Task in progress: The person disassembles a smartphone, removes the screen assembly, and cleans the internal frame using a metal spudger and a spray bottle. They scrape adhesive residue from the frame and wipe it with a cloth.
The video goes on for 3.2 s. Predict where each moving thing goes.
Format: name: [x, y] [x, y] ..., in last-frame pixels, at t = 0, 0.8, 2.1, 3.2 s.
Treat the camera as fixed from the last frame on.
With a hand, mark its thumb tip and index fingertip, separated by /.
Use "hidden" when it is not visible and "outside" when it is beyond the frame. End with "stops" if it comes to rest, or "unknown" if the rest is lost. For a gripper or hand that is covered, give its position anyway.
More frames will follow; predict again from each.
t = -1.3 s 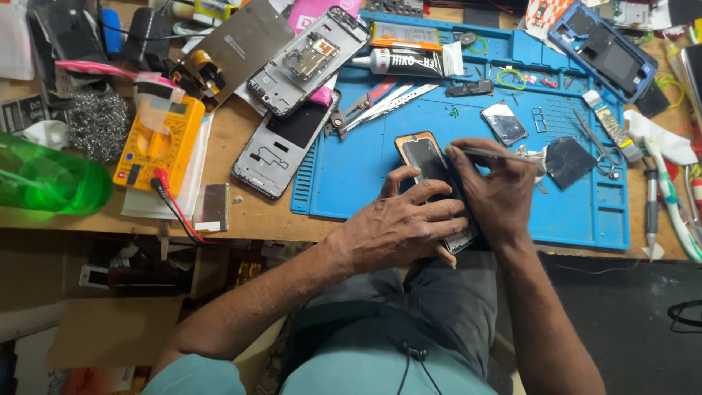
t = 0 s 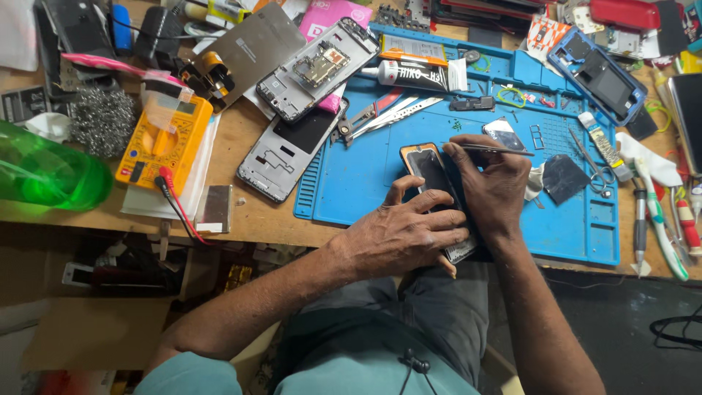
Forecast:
thin metal spudger: [491, 150] [489, 151] [546, 201] [552, 206]
left hand: [451, 276]/[464, 236] [452, 275]/[464, 236] [402, 154]/[395, 147] [451, 122]/[445, 114]
right hand: [448, 145]/[452, 138] [446, 147]/[449, 140] [500, 187]/[508, 176] [506, 191]/[515, 178]

